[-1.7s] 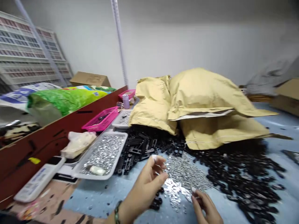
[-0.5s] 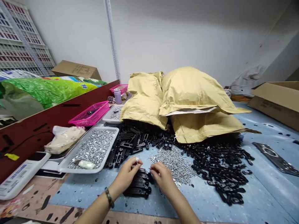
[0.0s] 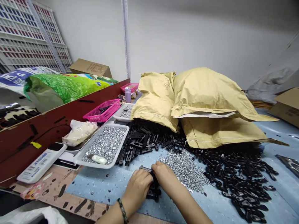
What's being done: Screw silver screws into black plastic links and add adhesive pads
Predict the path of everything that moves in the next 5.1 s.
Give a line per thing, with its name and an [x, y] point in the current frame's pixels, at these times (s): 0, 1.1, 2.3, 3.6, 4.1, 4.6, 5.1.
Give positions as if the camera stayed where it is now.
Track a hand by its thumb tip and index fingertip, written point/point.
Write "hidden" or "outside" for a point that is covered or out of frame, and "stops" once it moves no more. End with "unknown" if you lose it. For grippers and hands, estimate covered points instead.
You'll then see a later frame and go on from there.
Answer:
green electric screwdriver: hidden hidden hidden hidden hidden [228, 189] [179, 157]
left hand: [149, 180]/[151, 187] [177, 159]/[181, 161] [148, 190]/[152, 196] [150, 194]/[152, 201] [148, 194]/[151, 198] [149, 197]/[150, 166] [149, 194]/[150, 169]
right hand: [157, 170]/[153, 173] [188, 162]/[185, 162] [188, 163]/[186, 165] [156, 186]/[153, 188] unknown

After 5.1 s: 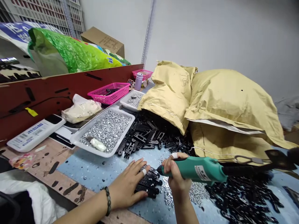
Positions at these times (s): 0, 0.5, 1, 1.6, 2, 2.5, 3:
green electric screwdriver: [196, 170] [190, 167] [217, 192] [202, 190] [212, 195] [213, 198] [191, 183]
right hand: [172, 159]/[174, 157] [165, 163]/[168, 158] [181, 173]/[181, 169] [170, 174]/[171, 173] [174, 179]/[173, 176] [173, 178]/[172, 174] [164, 176]/[166, 175]

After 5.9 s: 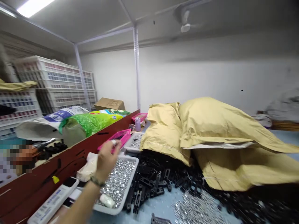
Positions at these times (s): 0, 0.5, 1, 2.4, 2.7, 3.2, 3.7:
left hand: [119, 144]/[118, 142] [197, 208]/[201, 205] [198, 195]/[202, 202] outside outside outside/[166, 215] outside/[165, 216]

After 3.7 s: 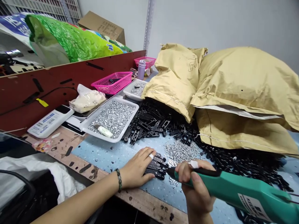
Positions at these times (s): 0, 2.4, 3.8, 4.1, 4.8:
green electric screwdriver: [238, 192] hidden outside hidden hidden
bunch of black adhesive pads: hidden outside outside outside [115, 210]
left hand: [154, 175]/[157, 153] outside outside outside/[139, 219] [123, 199]/[132, 196]
right hand: [194, 171]/[193, 168] outside outside outside [160, 188]/[162, 198]

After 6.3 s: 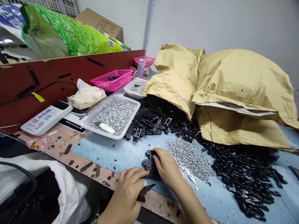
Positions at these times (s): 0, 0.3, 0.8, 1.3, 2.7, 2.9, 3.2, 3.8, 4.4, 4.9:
bunch of black plastic links: [151, 166] [159, 168] [156, 168] [156, 170] [155, 174] [157, 167] [158, 171] stops
bunch of black adhesive pads: [143, 195] [138, 197] [143, 214] [149, 209] [141, 201] [144, 186] [147, 192] [152, 188] [140, 174] [146, 181]
left hand: [136, 192]/[147, 190] [142, 187]/[149, 187] [137, 197]/[153, 184] [139, 197]/[155, 181] [138, 195]/[152, 176] [140, 185]/[153, 171] [145, 183]/[155, 168] [148, 183]/[158, 166] [142, 171]/[153, 155] [141, 177]/[154, 161]
right hand: [157, 157]/[153, 150] [157, 189]/[150, 187] [162, 170]/[165, 179] [160, 172]/[162, 179] [156, 175]/[158, 172] [160, 181]/[158, 185] [166, 159]/[168, 169] [163, 159]/[168, 168] [163, 163]/[165, 169] [161, 151]/[166, 160]

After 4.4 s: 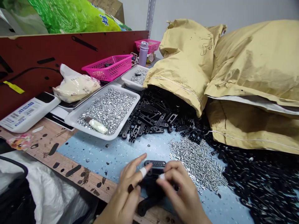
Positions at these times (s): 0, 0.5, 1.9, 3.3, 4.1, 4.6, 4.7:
bunch of black plastic links: [154, 184] [157, 181] [158, 180] [161, 188] [150, 189] [152, 199] [157, 197]
bunch of black adhesive pads: [131, 187] [141, 193] [146, 188] hidden [96, 188] [120, 210] hidden
left hand: [135, 182]/[150, 162] [135, 185]/[151, 167] [142, 182]/[155, 164] [155, 198]/[166, 171] [108, 185]/[126, 171] outside/[141, 177] [149, 220]/[147, 179]
right hand: [162, 174]/[164, 182] [161, 156]/[166, 167] [163, 157]/[170, 151] [189, 210]/[188, 187] [166, 168]/[163, 178] outside [188, 220]/[185, 214]

